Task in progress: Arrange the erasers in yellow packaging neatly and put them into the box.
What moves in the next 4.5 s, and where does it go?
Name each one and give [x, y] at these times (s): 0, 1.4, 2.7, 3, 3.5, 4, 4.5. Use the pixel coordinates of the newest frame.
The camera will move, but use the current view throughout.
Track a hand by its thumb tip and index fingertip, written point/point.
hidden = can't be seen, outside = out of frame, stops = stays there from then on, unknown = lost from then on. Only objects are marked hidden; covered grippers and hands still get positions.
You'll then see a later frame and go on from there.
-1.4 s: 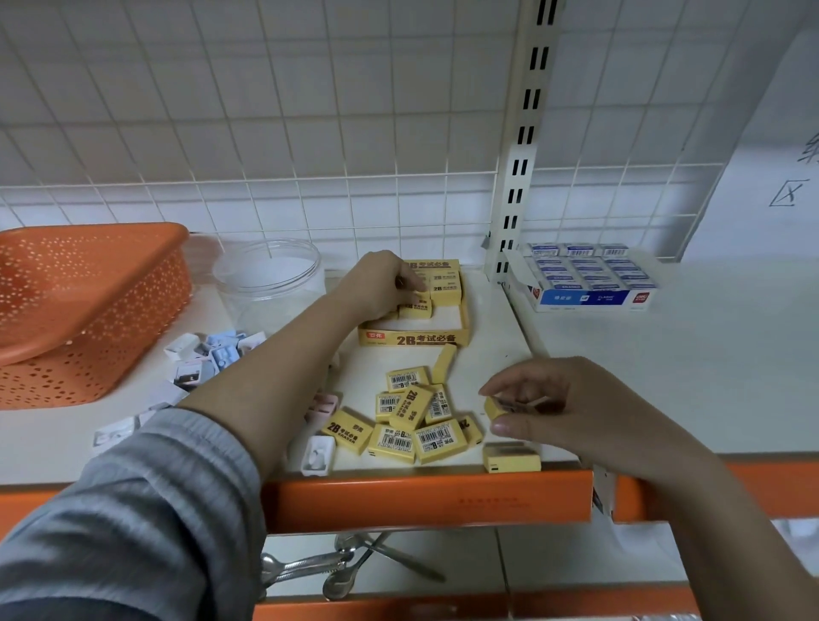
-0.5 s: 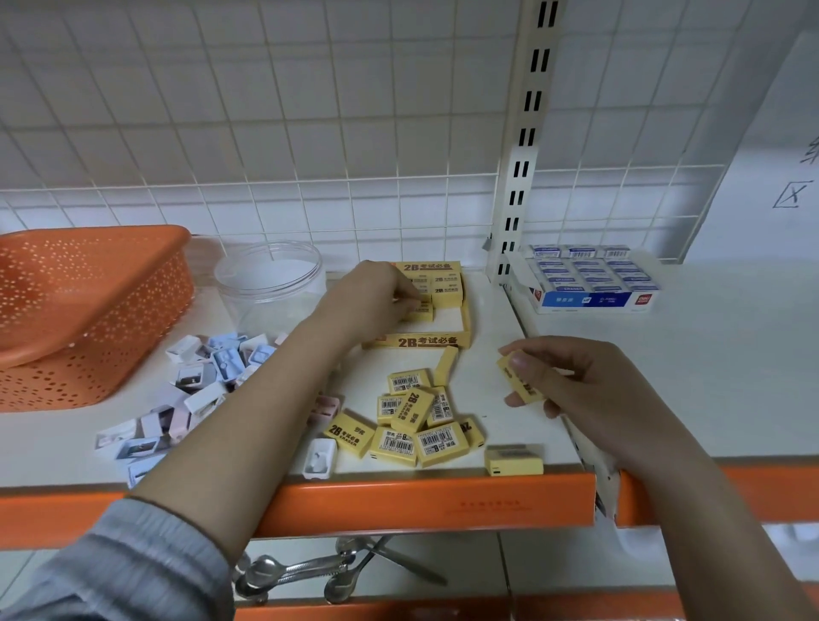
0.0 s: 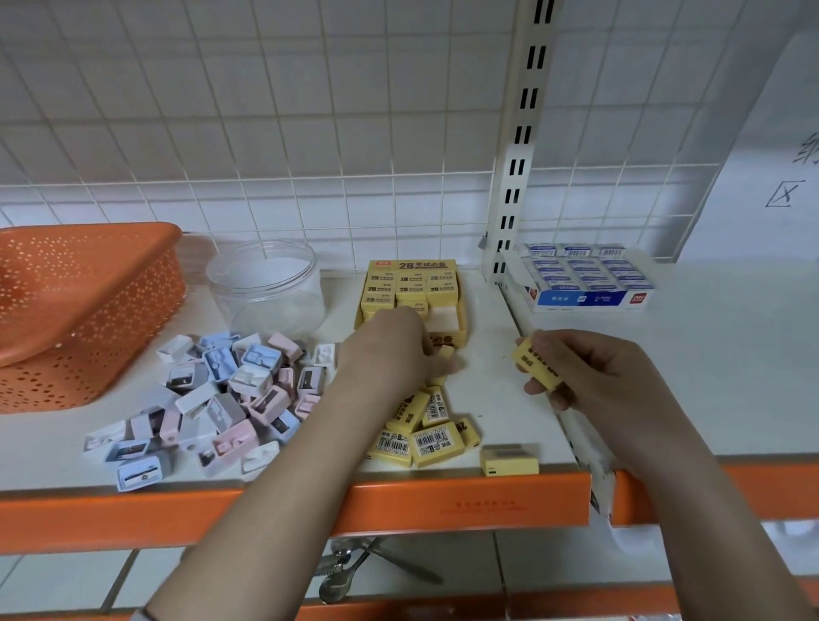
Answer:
yellow 2B eraser: [539, 364] [414, 288] hidden hidden hidden [410, 299] [410, 299]
yellow 2B eraser: [444, 355] [319, 374] [391, 304] [439, 292] [444, 311] [441, 308] [445, 304]
left hand: [463, 355]/[433, 359] [316, 363]/[329, 357] [396, 311]/[398, 292] [446, 305]/[448, 299] [434, 325]/[440, 296] [380, 311]/[401, 294] [382, 312]/[387, 286]
right hand: [535, 330]/[513, 345] [411, 291]/[416, 282] [480, 288]/[478, 291] [528, 312]/[525, 323] [502, 315]/[500, 317] [442, 327]/[448, 310] [451, 311]/[453, 292]

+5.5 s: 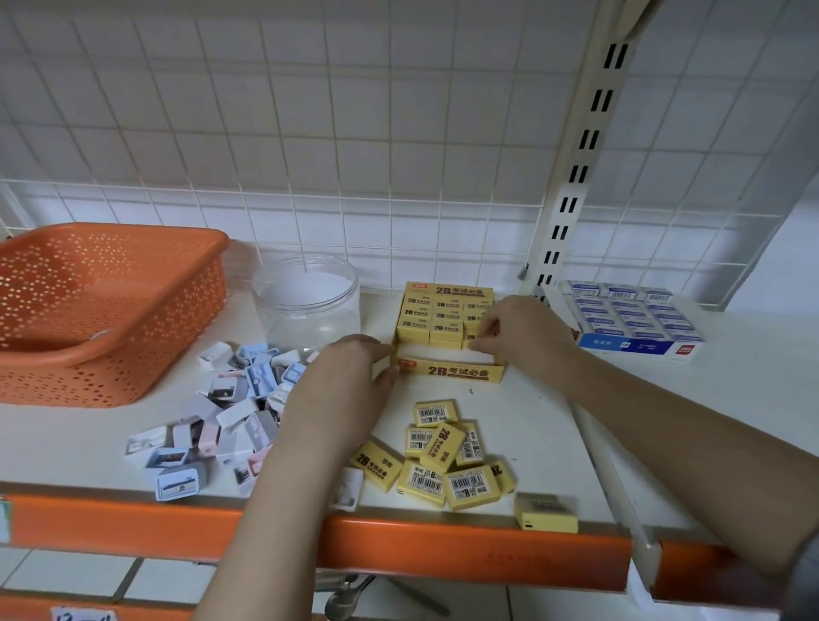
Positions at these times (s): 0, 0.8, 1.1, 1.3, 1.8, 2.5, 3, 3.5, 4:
yellow 2B eraser: [546, 513] [546, 513] [546, 513] [546, 513] [540, 497] [570, 431] [511, 338] [487, 316] [497, 302]
yellow 2B eraser: [442, 446] [442, 446] [442, 446] [442, 446] [442, 446] [446, 426] [421, 384] [401, 357] [406, 353]
left hand: [394, 355]/[397, 334] [390, 375]/[403, 354] [391, 385]/[400, 363] [391, 397]/[401, 371] [426, 416]/[430, 390] [467, 433]/[451, 396] [426, 381]/[430, 363] [412, 351]/[409, 351] [415, 339]/[403, 343]
right hand: [470, 340]/[479, 336] [457, 338]/[460, 289] [476, 391]/[464, 362] [511, 503]/[488, 473] [524, 512]/[510, 472] [539, 433]/[543, 386] [499, 354]/[501, 321] [494, 329]/[502, 310] [490, 297]/[489, 288]

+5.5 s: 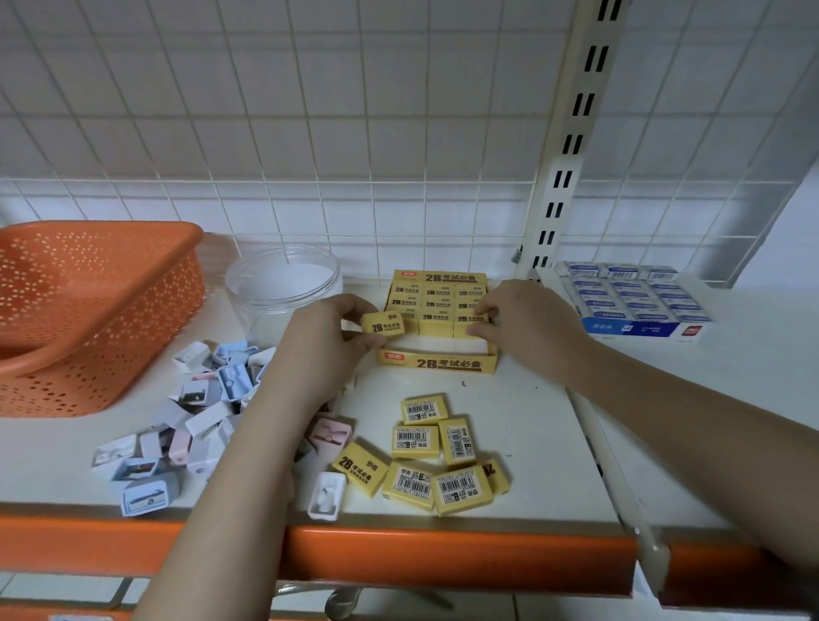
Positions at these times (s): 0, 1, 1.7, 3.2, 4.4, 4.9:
yellow 2B eraser: [383, 324] [403, 336] [395, 340] stops
yellow 2B eraser: [457, 440] [457, 440] [457, 440] [476, 409] [457, 306] [420, 325]
yellow 2B eraser: [361, 467] [361, 467] [361, 467] [363, 467] [357, 398] [349, 370]
left hand: [384, 332]/[384, 317] [377, 329]/[384, 325] [346, 384]/[350, 396] [363, 476]/[373, 434] [372, 399]/[363, 368] [356, 367]/[351, 344]
right hand: [465, 321]/[473, 310] [481, 341]/[480, 344] [405, 340]/[410, 344] [467, 415]/[462, 376] [449, 320]/[442, 306] [415, 328]/[419, 321]

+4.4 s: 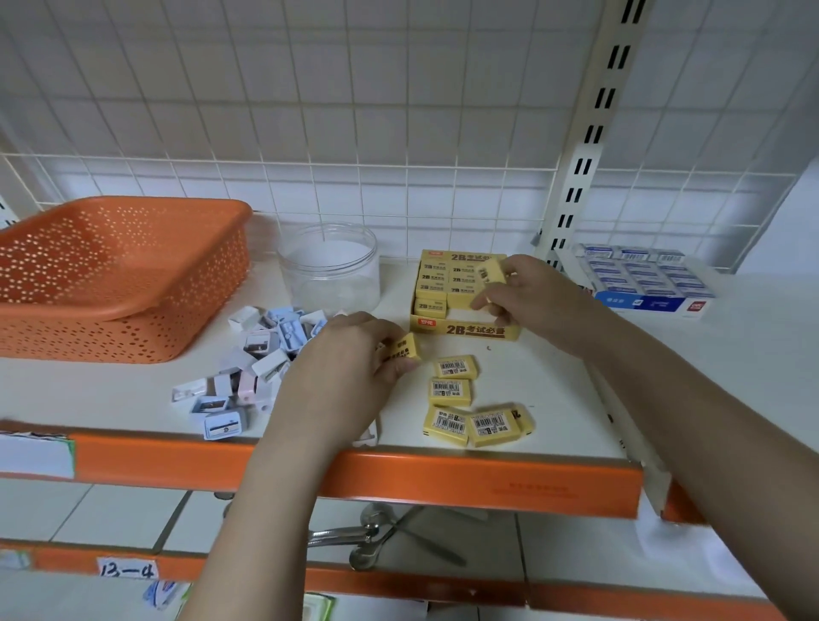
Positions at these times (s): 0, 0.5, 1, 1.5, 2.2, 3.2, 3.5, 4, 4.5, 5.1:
yellow 2B eraser: [490, 273] [453, 294] [429, 298] stops
yellow 2B eraser: [402, 350] [394, 326] [385, 326] [400, 306] [467, 294] [465, 309] stops
yellow 2B eraser: [494, 425] [494, 425] [494, 425] [494, 425] [494, 417] [563, 354] [567, 352] [549, 342] [541, 327] [501, 290]
left hand: [416, 349]/[406, 325] [402, 323]/[395, 305] [388, 325]/[389, 298] [405, 317]/[408, 293] [472, 302]/[472, 276] [450, 308]/[466, 300] [438, 297]/[463, 297] [437, 305]/[454, 299] [449, 405]/[452, 372] [437, 393]/[448, 360]
right hand: [480, 287]/[473, 276] [445, 298]/[448, 293] [434, 308]/[439, 299] [470, 299]/[477, 293] [484, 428]/[464, 397] [558, 360]/[564, 334] [562, 360]/[563, 331] [554, 349]/[559, 321] [552, 320]/[543, 314] [509, 281]/[508, 281]

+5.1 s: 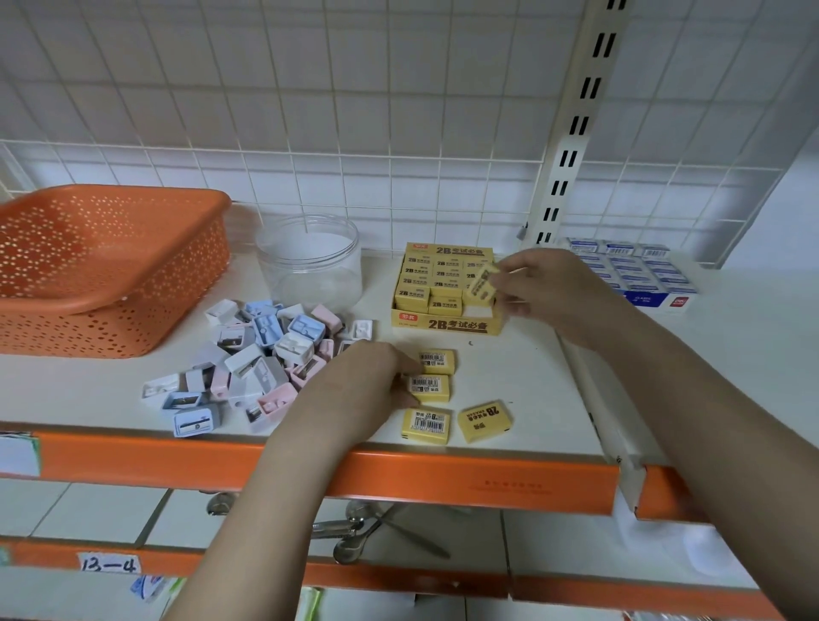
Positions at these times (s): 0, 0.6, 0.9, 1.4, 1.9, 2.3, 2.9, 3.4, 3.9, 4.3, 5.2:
yellow 2B eraser: [482, 284] [447, 292] stops
yellow 2B eraser: [429, 387] [409, 350] [395, 342] [386, 329] [382, 305] [413, 272] [484, 305] stops
yellow 2B eraser: [484, 420] [484, 420] [484, 420] [484, 420] [484, 420] [484, 420] [484, 420] [486, 419] [516, 398] [542, 363] [504, 282]
left hand: [415, 389]/[428, 355] [397, 357]/[402, 324] [383, 346]/[386, 312] [375, 339]/[376, 304] [366, 295]/[369, 310] [421, 273]/[421, 265] [481, 297]/[495, 291] [477, 297]/[497, 291] [483, 316]/[495, 293] [473, 300]/[483, 287] [439, 369]/[442, 344]
right hand: [490, 276]/[489, 275] [451, 284]/[452, 273] [442, 299]/[454, 286] [444, 304]/[456, 289] [462, 287]/[464, 294] [498, 310]/[497, 315] [518, 371]/[510, 351] [481, 429]/[465, 386] [509, 410]/[501, 381] [534, 373]/[536, 348] [501, 278]/[504, 276]

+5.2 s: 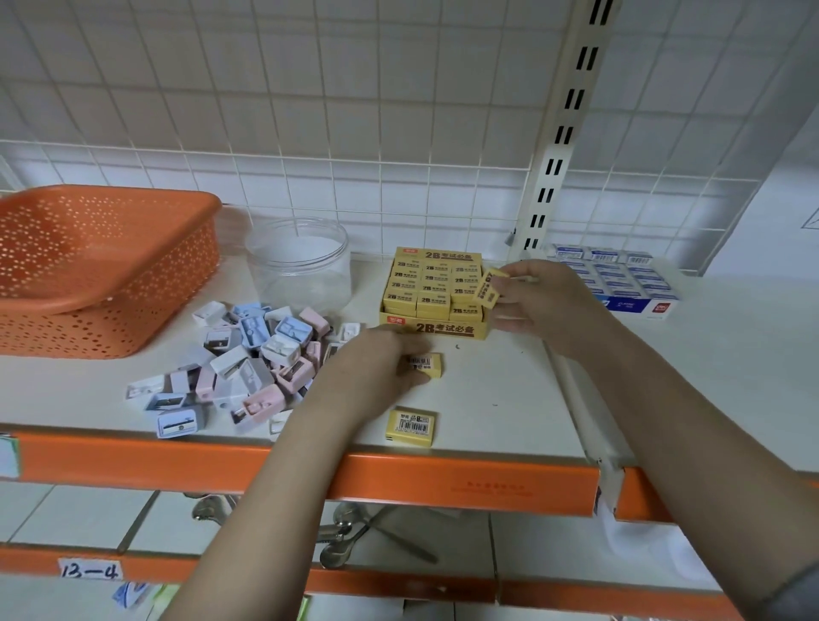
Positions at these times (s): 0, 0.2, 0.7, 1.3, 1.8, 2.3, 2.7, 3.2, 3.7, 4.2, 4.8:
yellow 2B eraser: [490, 287] [484, 286] [466, 301] [466, 305] [464, 305] [464, 304] [464, 304] [464, 304] hidden hidden hidden
yellow 2B eraser: [424, 365] [417, 362] [393, 348] [378, 333] [380, 330] [391, 293] [412, 269] [406, 309] [413, 308] [413, 314] [404, 315]
left hand: [426, 372]/[430, 348] [425, 363]/[427, 335] [403, 351]/[397, 322] [364, 319]/[373, 314] [370, 335]/[370, 316] [377, 284]/[375, 276] [411, 261]/[420, 241] [417, 300]/[435, 298] [403, 303]/[416, 288] [370, 307]/[387, 305] [343, 327]/[362, 328]
right hand: [488, 283]/[491, 281] [482, 282]/[473, 274] [465, 292]/[463, 285] [462, 315]/[462, 289] [467, 310]/[456, 291] [474, 303]/[469, 291] [474, 312]/[471, 304] [473, 314]/[472, 313] [437, 299]/[440, 308] [417, 305]/[422, 304] [407, 310]/[420, 319]

